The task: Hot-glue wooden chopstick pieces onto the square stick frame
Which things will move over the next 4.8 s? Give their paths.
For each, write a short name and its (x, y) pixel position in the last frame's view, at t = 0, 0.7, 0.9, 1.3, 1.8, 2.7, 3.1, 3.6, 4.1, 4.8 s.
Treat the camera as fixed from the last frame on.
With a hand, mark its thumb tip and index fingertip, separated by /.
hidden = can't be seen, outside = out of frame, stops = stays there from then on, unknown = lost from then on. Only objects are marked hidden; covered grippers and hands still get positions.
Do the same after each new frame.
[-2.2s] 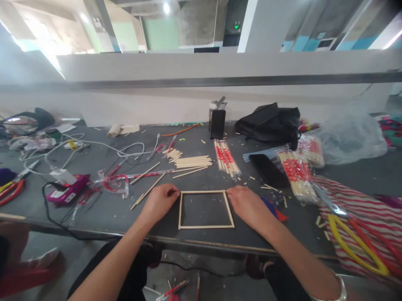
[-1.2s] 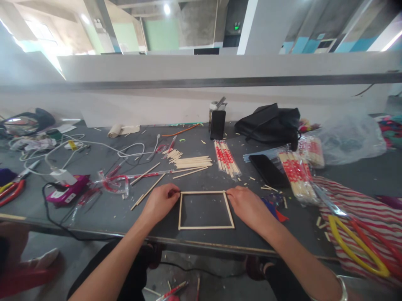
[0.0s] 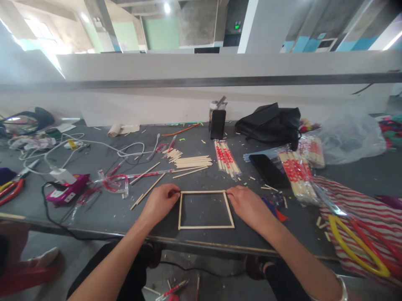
wooden chopstick piece: (203, 191) (203, 192) (203, 192) (203, 192) (203, 193) (208, 230) stops
left hand: (178, 193)/(181, 194) (179, 193)/(181, 193) (178, 193)/(181, 194) (178, 193)/(181, 194) (178, 196)/(182, 197) (176, 236)/(181, 231) stops
right hand: (231, 194)/(227, 198) (232, 194)/(226, 191) (231, 193)/(225, 191) (231, 193)/(225, 194) (230, 195)/(225, 198) (244, 236)/(234, 229) (243, 235)/(233, 227) stops

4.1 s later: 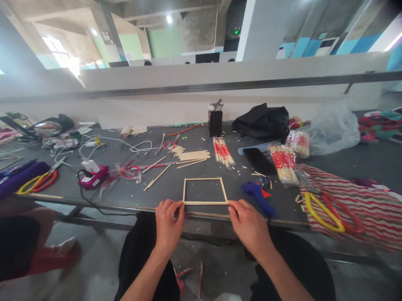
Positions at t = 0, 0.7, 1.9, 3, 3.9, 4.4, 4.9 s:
wooden chopstick piece: (205, 203) (205, 204) (203, 179) stops
left hand: (181, 205)/(185, 205) (181, 206)/(185, 205) (183, 179)/(187, 182) stops
right hand: (232, 206)/(227, 205) (232, 206)/(227, 205) (225, 180)/(221, 181) (225, 182)/(221, 181) stops

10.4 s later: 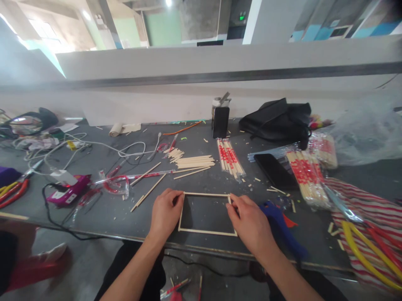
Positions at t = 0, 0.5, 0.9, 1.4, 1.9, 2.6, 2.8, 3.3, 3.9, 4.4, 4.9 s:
left hand: (182, 195)/(186, 195) (182, 194)/(186, 195) (182, 194)/(186, 195) (179, 192)/(182, 193) (178, 191)/(178, 192) (176, 193)/(179, 197) (179, 196)/(181, 201) (179, 182)/(180, 186) (180, 192)/(182, 196) stops
right hand: (230, 204)/(228, 197) (230, 204)/(228, 197) (230, 204)/(227, 198) (231, 200)/(228, 197) (236, 201)/(235, 204) (233, 207)/(227, 202) (232, 207)/(227, 205) (237, 198)/(236, 200) (234, 200)/(230, 203) (231, 201)/(229, 203) (230, 200)/(228, 203)

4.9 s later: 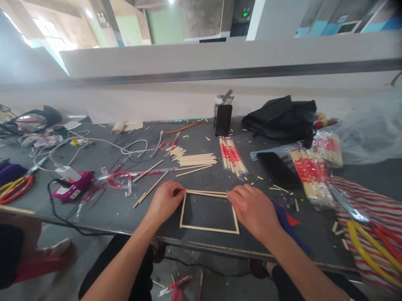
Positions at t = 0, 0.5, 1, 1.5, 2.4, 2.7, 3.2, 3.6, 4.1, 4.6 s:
right hand: (233, 198)/(230, 201) (231, 198)/(230, 202) (232, 199)/(230, 202) (230, 196)/(230, 201) (231, 195)/(228, 191) (232, 195)/(230, 198) (234, 194)/(232, 199) (231, 194)/(227, 198) (229, 194)/(224, 194) (237, 197)/(234, 201)

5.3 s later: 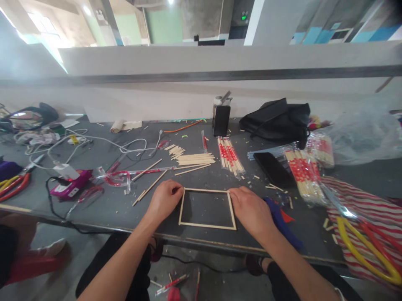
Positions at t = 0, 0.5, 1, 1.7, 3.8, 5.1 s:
wooden chopstick piece: (206, 191) (206, 190) (206, 190) (206, 190) (211, 177) (237, 155)
blue hot glue gun: (280, 220) (280, 220) (280, 220) (280, 220) (299, 204) (290, 187)
left hand: (182, 189)/(184, 193) (181, 189)/(185, 193) (181, 190)/(184, 193) (181, 190)/(184, 193) (195, 181)/(197, 183) (246, 178)/(242, 169)
right hand: (233, 193)/(229, 197) (233, 193)/(228, 196) (234, 195)/(228, 193) (234, 195)/(228, 192) (292, 216)/(289, 215) (269, 198)/(269, 198)

